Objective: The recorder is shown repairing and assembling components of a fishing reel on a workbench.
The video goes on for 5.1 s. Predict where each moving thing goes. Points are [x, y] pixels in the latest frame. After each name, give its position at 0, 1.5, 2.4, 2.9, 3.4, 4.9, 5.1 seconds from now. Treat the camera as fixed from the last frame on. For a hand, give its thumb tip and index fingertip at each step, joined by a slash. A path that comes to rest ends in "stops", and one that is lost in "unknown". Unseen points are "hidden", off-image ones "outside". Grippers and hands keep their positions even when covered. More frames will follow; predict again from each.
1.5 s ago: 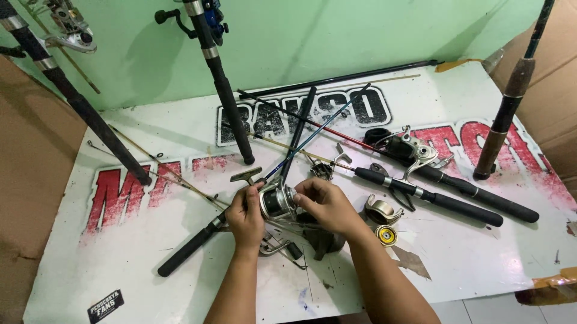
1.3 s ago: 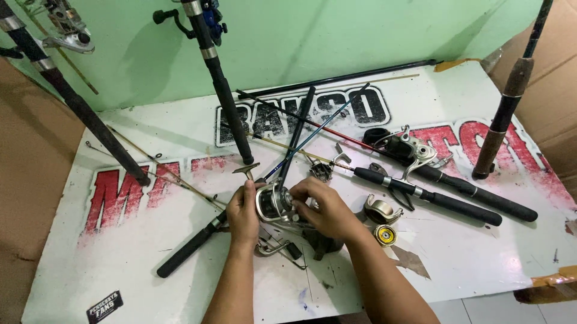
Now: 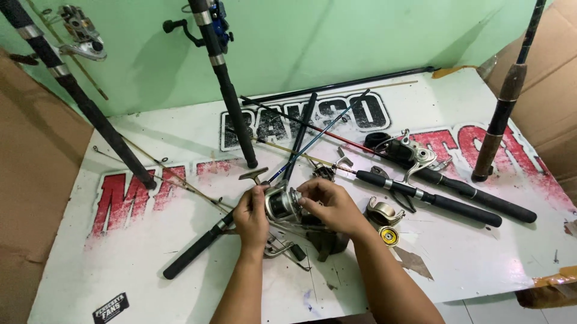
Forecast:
right hand: [303, 204]/[300, 193] [305, 213]/[305, 209] [309, 216]/[308, 210] [309, 212]/[309, 210] [309, 213]/[305, 204] [311, 213]/[302, 213] [310, 213]/[308, 210]

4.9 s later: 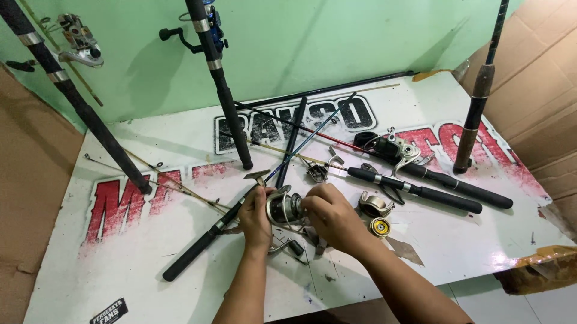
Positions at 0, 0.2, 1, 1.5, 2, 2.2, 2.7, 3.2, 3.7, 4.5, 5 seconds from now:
right hand: [310, 206]/[302, 205] [309, 205]/[307, 203] [307, 206]/[307, 203] [309, 202]/[307, 199] [310, 205]/[303, 202] [311, 202]/[310, 195] [310, 205]/[303, 207] [307, 210]/[303, 202] [305, 207]/[307, 200] [308, 208]/[298, 210] [307, 210]/[308, 206]

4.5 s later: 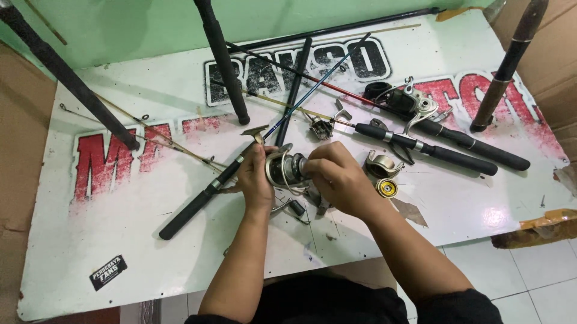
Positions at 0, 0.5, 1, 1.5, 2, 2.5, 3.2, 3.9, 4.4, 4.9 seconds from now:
right hand: [314, 165]/[303, 167] [313, 166]/[314, 162] [317, 163]/[316, 160] [316, 168]/[311, 164] [316, 168]/[317, 167] [318, 164]/[320, 161] [319, 162]/[314, 160] [321, 163]/[316, 164] [317, 168]/[314, 159] [318, 165]/[317, 163]

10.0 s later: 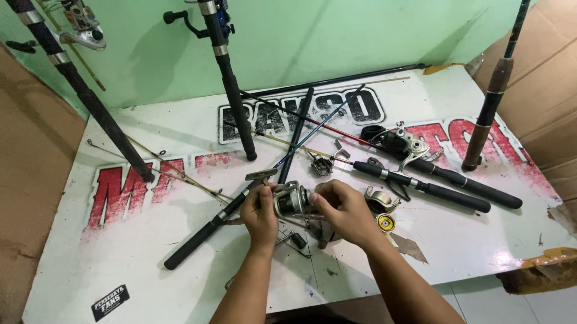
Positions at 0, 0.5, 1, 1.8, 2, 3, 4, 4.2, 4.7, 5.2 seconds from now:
left hand: [266, 187]/[275, 186] [266, 182]/[287, 182] [303, 206]/[283, 179] [292, 199]/[283, 178] [263, 184]/[283, 177] [265, 187]/[268, 185] [265, 190]/[267, 189] [271, 193]/[269, 196] [263, 187]/[268, 188] [281, 199]/[278, 188]
right hand: [314, 197]/[315, 197] [320, 201]/[312, 197] [317, 196]/[320, 191] [315, 201]/[311, 190] [314, 201]/[311, 191] [308, 194]/[309, 194] [307, 192]/[304, 193] [308, 191]/[307, 193] [305, 194]/[302, 188] [311, 196]/[305, 193]

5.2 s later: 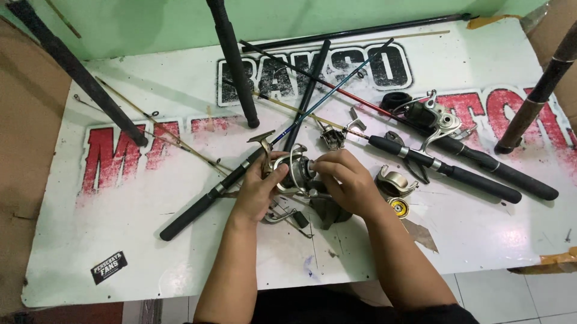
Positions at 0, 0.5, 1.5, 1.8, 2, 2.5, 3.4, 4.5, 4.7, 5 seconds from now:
silver spinning fishing reel: [288, 171] [288, 169] [286, 169] [285, 173] [284, 170] [289, 173] [286, 174] [293, 189] stops
left hand: [286, 169]/[284, 155] [297, 179]/[278, 157] [298, 176]/[277, 157] [282, 166]/[280, 153] [291, 173]/[278, 152] [284, 164]/[286, 152] [287, 171]/[280, 152] [295, 191]/[287, 168] [292, 191]/[286, 169] [296, 193]/[287, 170]
right hand: [320, 168]/[313, 165] [322, 169]/[320, 163] [319, 171]/[318, 164] [319, 177]/[313, 185] [320, 177]/[318, 155] [316, 183]/[302, 172] [314, 182]/[306, 162] [317, 204]/[312, 183] [317, 204]/[307, 187] [316, 198]/[312, 182]

